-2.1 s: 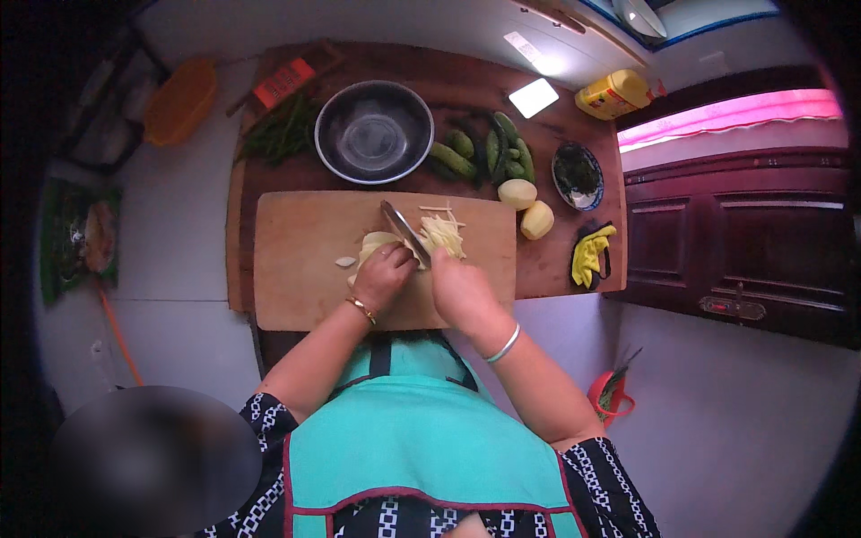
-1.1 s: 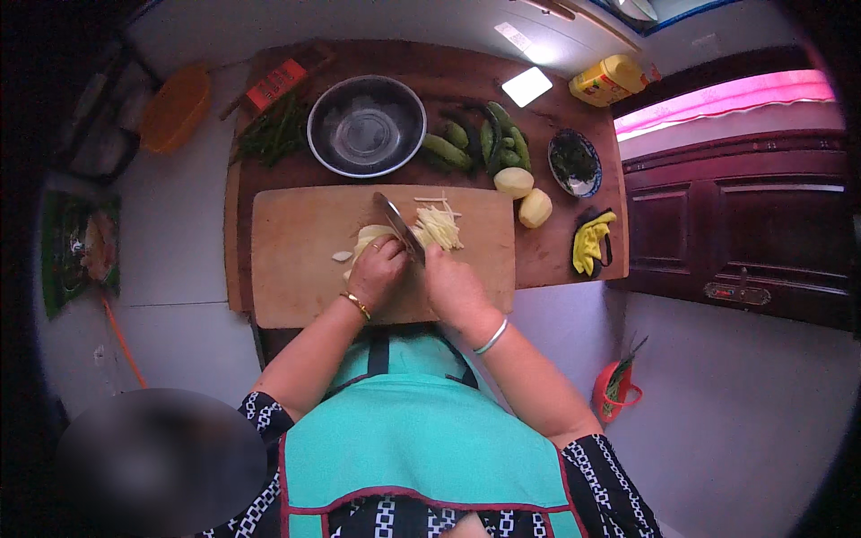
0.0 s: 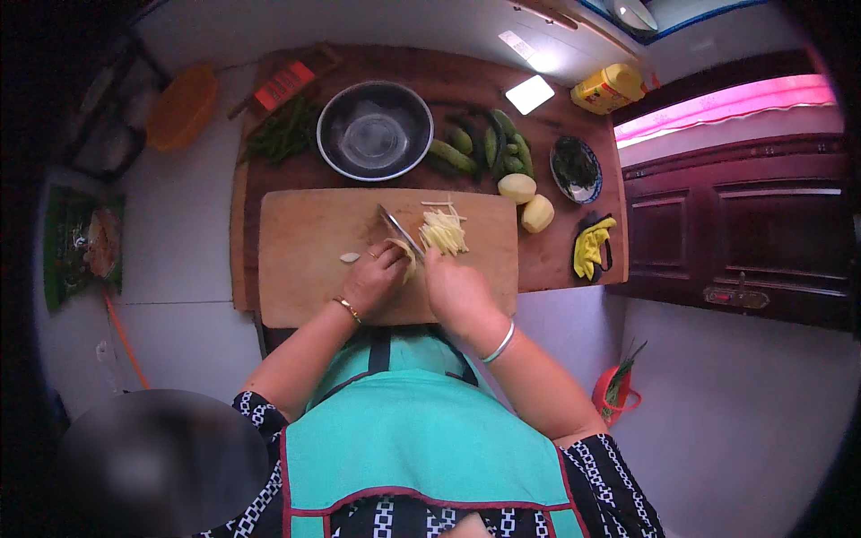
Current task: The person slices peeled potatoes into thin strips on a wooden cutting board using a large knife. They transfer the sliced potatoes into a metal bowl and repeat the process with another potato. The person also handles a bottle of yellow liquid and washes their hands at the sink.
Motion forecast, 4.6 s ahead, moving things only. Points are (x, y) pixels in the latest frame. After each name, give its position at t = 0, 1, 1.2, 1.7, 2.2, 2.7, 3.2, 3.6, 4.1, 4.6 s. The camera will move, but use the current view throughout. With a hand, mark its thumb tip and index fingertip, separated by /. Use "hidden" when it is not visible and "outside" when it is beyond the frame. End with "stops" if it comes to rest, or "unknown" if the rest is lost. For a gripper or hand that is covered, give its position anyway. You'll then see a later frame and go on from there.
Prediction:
large kitchen knife: (405, 235) (396, 238) (397, 241) (392, 237) (390, 243) (391, 239) (385, 236) (385, 245) stops
left hand: (398, 272)/(405, 258) (401, 272)/(402, 259) (400, 272)/(402, 259) (397, 269)/(397, 259) (397, 269)/(395, 259) (379, 277)/(388, 265) (377, 279)/(388, 263) (379, 276)/(390, 260) (377, 272)/(385, 261) (375, 277)/(381, 265)
right hand: (436, 270)/(439, 267) (428, 278)/(430, 272) (429, 282)/(431, 275) (419, 272)/(421, 266) (420, 282)/(421, 275) (419, 281)/(421, 272) (415, 275)/(416, 264) (414, 284)/(416, 275) (408, 278)/(409, 271) (408, 285)/(407, 273)

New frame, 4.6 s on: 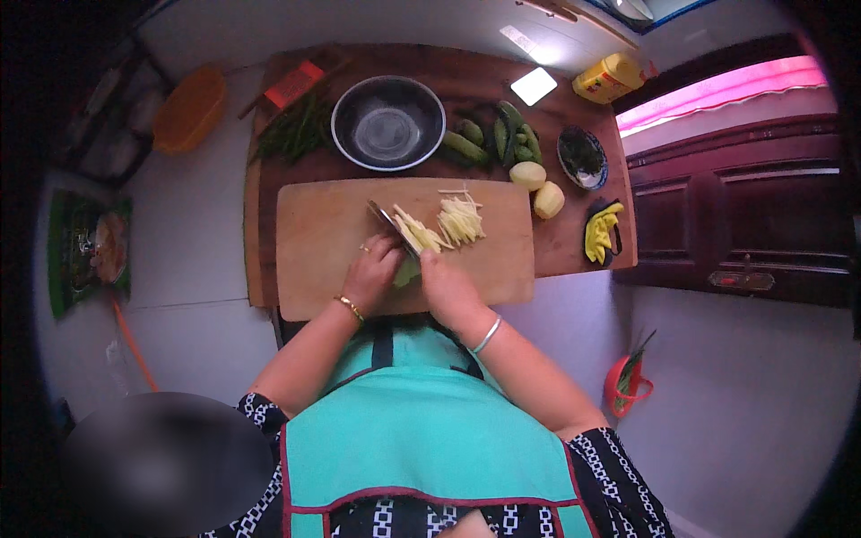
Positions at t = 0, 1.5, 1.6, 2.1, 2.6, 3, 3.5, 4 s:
large kitchen knife: (400, 234) (394, 239) (390, 233) (390, 238) (392, 246) stops
left hand: (394, 268)/(400, 256) (391, 276)/(402, 262) (391, 276)/(401, 262) (390, 275)/(399, 265) (391, 277)/(400, 267) (390, 279)/(396, 270) (390, 278)/(395, 271) (384, 286)/(393, 274)
right hand: (429, 274)/(427, 262) (424, 281)/(426, 272) (419, 269)/(420, 261) (419, 276)/(420, 266) (422, 287)/(425, 280) (418, 281)/(419, 273) (421, 287)/(421, 278) (415, 286)/(418, 271)

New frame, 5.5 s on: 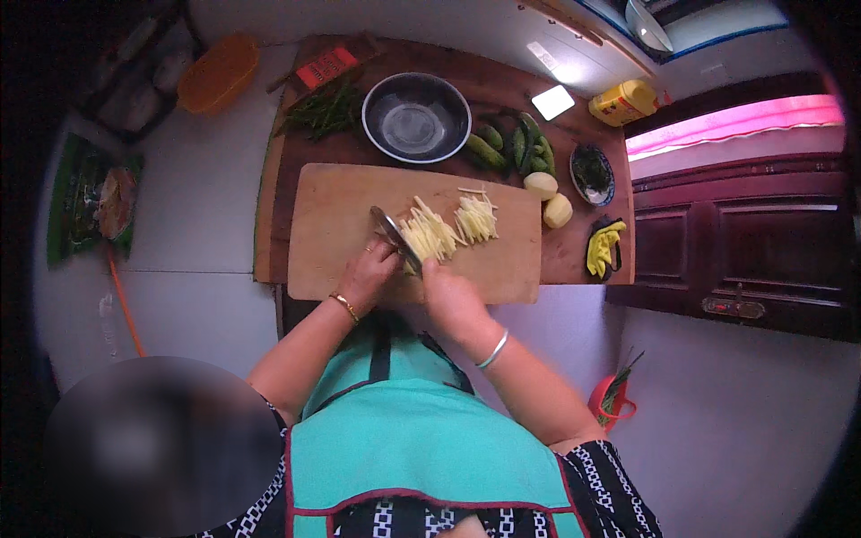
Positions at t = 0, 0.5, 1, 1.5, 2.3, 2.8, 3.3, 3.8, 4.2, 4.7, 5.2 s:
large kitchen knife: (400, 242) (393, 238) (384, 230) (386, 240) (384, 247) (465, 209) (495, 226) (517, 218) (519, 206) stops
blue-rimmed plate of chopped greens: (592, 174) (592, 174) (592, 174) (592, 174) (592, 174) (592, 174) (592, 174) (592, 174) (592, 174) (597, 159) (336, 34)
potato slices and strips: (429, 235) (427, 233) (427, 229) (425, 235) (422, 237) (456, 240) (451, 220) (450, 210) (465, 220) stops
left hand: (392, 266)/(399, 258) (386, 270)/(391, 262) (383, 270)/(388, 261) (383, 272)/(388, 263) (381, 272)/(383, 266) (396, 178)/(447, 179) (415, 187)/(442, 174) (495, 207)/(501, 194) (554, 174)/(552, 164) (565, 174)/(567, 162) (301, 81)/(303, 68)
right hand: (435, 282)/(436, 274) (423, 276)/(426, 267) (417, 272)/(419, 264) (418, 278)/(420, 271) (416, 286)/(420, 273) (487, 224)/(470, 237) (511, 241)/(503, 252) (528, 230)/(530, 215) (586, 207)/(585, 201) (602, 195)/(605, 188) (379, 74)/(375, 68)

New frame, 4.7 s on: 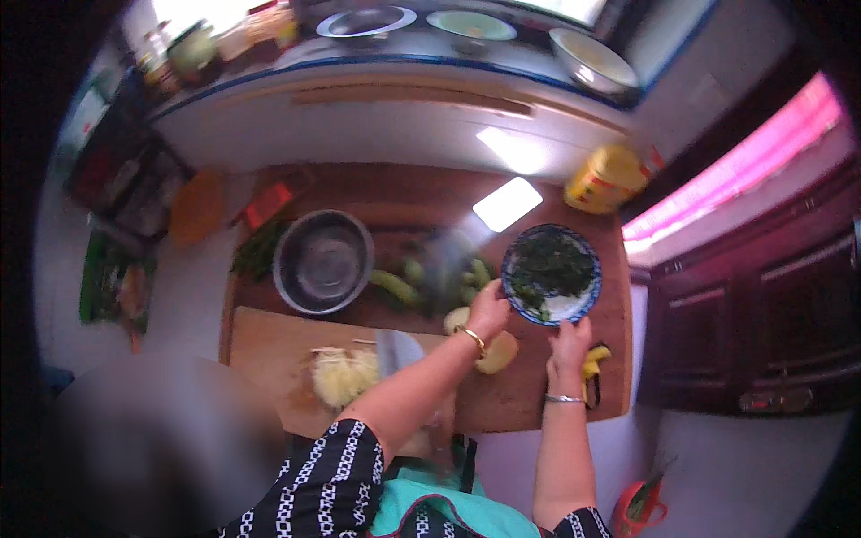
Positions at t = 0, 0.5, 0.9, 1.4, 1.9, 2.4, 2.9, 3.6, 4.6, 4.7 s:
large kitchen knife: (402, 355) (402, 355) (402, 355) (402, 355) (402, 355) (407, 383) (457, 378) (381, 411) (333, 339) (334, 333)
blue-rimmed plate of chopped greens: (550, 274) (226, 212) (179, 285) (154, 264) stops
potato slices and strips: (344, 375) (344, 375) (344, 375) (344, 375) (344, 375) (344, 375) (344, 375) (356, 382) (314, 276) (316, 272)
left hand: (510, 301)/(516, 284) (219, 251)/(222, 237) (186, 317)/(185, 313) (174, 293)/(176, 288) (269, 316)/(287, 303) (331, 356)/(338, 338) (306, 383)/(297, 362) (379, 397)/(347, 362) (333, 284)/(307, 257) (333, 279)/(309, 253)
right hand: (562, 320)/(568, 308) (267, 240)/(268, 233) (210, 296)/(210, 293) (182, 281)/(185, 276) (274, 327)/(276, 319) (432, 411)/(440, 392) (461, 440)/(482, 425) (378, 457)/(397, 436) (330, 389)/(348, 359) (331, 390)/(349, 360)

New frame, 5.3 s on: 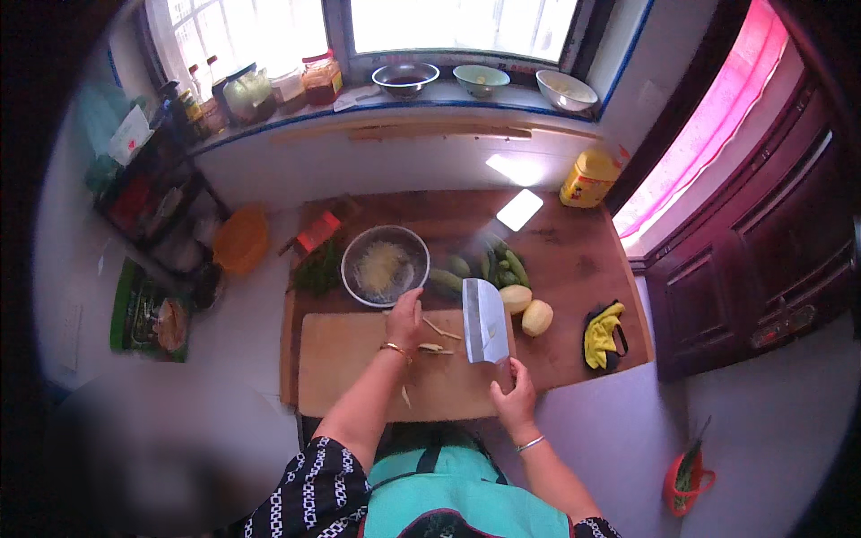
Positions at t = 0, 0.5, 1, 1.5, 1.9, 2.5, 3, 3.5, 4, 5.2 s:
large kitchen knife: (486, 327) (484, 340) (456, 340) (412, 382) (419, 328) (425, 282) (527, 254) (574, 272) (456, 278) (402, 335)
peeled potato: (537, 317) (537, 317) (537, 317) (537, 317) (537, 317) (537, 317) (537, 317) (535, 316) (431, 364) (401, 354)
left hand: (416, 301)/(418, 288) (409, 335)/(396, 316) (414, 352)/(411, 333) (420, 386)/(394, 365) (410, 297)/(391, 274) (404, 258)/(390, 235) (505, 304)/(505, 289) (538, 331)/(546, 310) (439, 357)/(429, 349) (407, 372)/(409, 356)
right hand: (494, 380)/(513, 358) (502, 390)/(515, 366) (486, 387)/(492, 361) (447, 433)/(449, 406) (438, 378)/(445, 346) (443, 330)/(453, 301) (536, 315)/(554, 288) (580, 327)/(599, 305) (489, 317)/(487, 302) (441, 362)/(433, 350)

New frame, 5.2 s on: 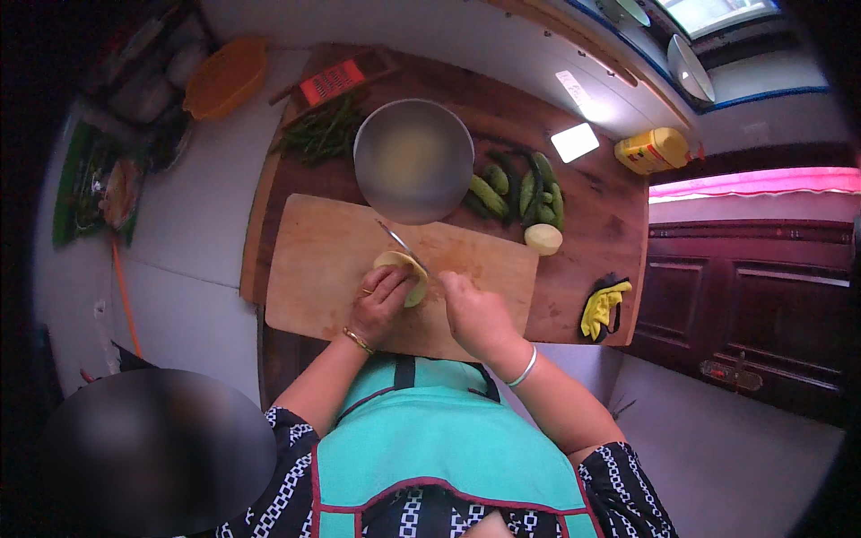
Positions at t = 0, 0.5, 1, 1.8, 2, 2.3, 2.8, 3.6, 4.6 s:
large kitchen knife: (408, 250) (403, 256) (402, 256) (399, 261) (400, 262) (399, 260) (399, 262) stops
right hand: (453, 300)/(446, 283) (446, 298)/(443, 287) (446, 299)/(441, 286) (447, 307)/(443, 295) (450, 315)/(447, 303) (444, 306)/(437, 291) (445, 310)/(442, 298) (438, 306)/(435, 291) (435, 311)/(433, 298)

